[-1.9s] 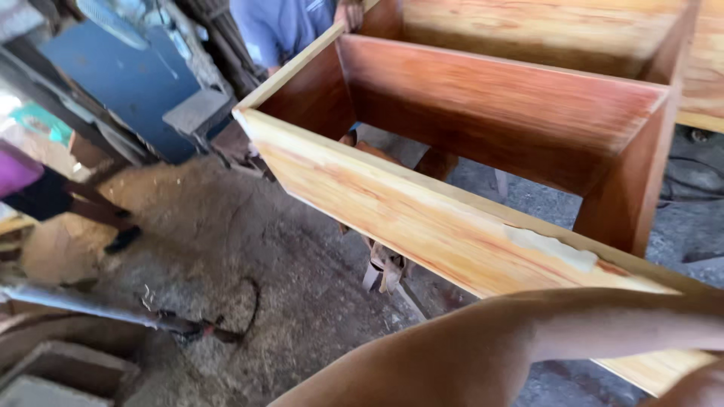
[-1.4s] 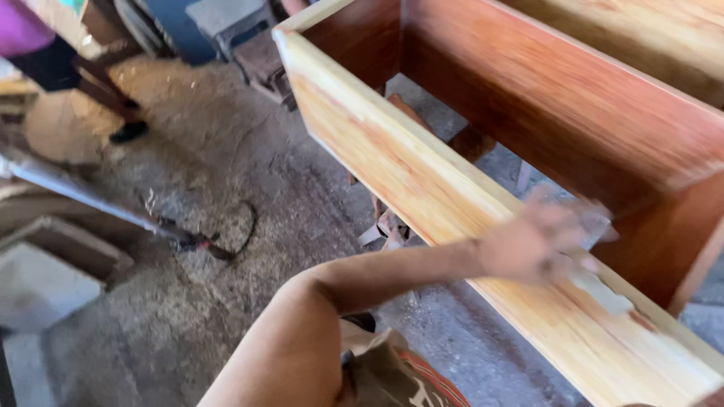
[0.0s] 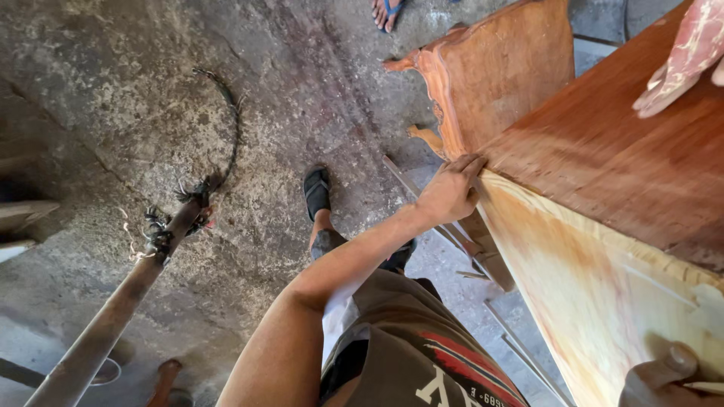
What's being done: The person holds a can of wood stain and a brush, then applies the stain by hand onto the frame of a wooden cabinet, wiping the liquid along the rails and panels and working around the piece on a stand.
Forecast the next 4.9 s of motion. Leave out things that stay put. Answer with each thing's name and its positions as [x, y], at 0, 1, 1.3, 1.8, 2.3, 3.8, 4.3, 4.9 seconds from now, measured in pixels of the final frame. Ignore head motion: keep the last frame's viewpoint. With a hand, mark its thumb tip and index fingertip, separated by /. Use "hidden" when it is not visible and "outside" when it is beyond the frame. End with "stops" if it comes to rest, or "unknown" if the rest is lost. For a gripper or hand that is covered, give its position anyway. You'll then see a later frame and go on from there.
folded piece of sandpaper: [704, 387] [703, 357] [703, 354] [711, 371] [711, 368] outside outside outside
left hand: [470, 188]/[479, 153] [510, 181]/[500, 153] [538, 182]/[530, 150] [602, 143]/[602, 114] [642, 145]/[642, 133] [679, 336]/outside outside [535, 402]/[546, 377]
right hand: [690, 333]/[723, 330] [662, 336]/[718, 347] [667, 334]/[717, 345] [666, 348]/[713, 357] [668, 340]/[719, 359] outside unknown

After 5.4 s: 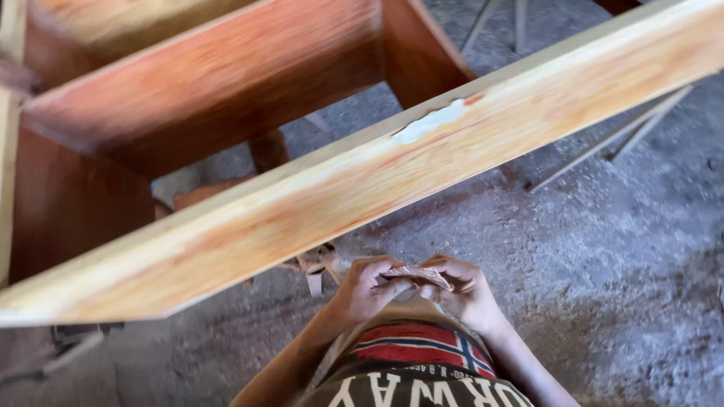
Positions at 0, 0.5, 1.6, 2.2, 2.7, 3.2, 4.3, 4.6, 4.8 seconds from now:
folded piece of sandpaper: [416, 275] [515, 194] [648, 42] outside outside outside outside outside outside
left hand: [408, 286]/[406, 275] [505, 204]/[510, 195] [605, 47]/[573, 25] outside outside outside outside outside outside
right hand: [426, 293]/[418, 277] [520, 201]/[515, 184] [647, 48]/[656, 9] outside outside outside outside outside outside

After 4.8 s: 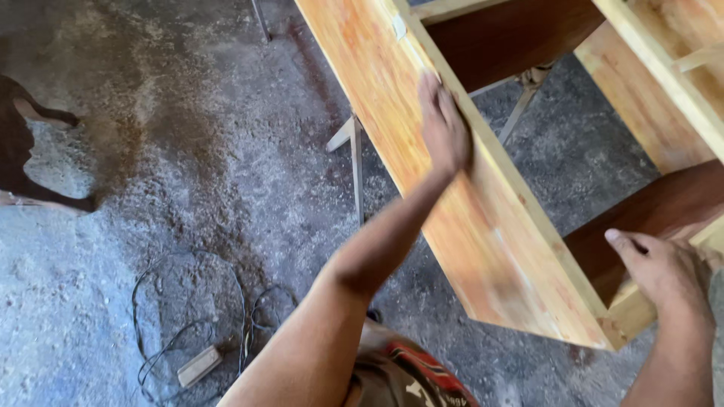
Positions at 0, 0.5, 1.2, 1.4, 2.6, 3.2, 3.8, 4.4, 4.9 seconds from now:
folded piece of sandpaper: [433, 85] [466, 150] [453, 130] [526, 254] [558, 286] [492, 204] [561, 306] [498, 210] [515, 227]
left hand: [445, 101]/[436, 79] [467, 135]/[458, 107] [472, 154]/[456, 131] [525, 241]/[507, 207] [567, 283]/[549, 250] [511, 230]/[496, 205] [570, 306]/[552, 267] [520, 235]/[501, 210] [525, 241]/[508, 212]
right hand: [611, 235]/[626, 238] [621, 236]/[632, 249] [589, 207]/[596, 208] [580, 204]/[588, 199] [569, 199]/[575, 193] [565, 194]/[571, 188] [568, 201]/[575, 196] stops

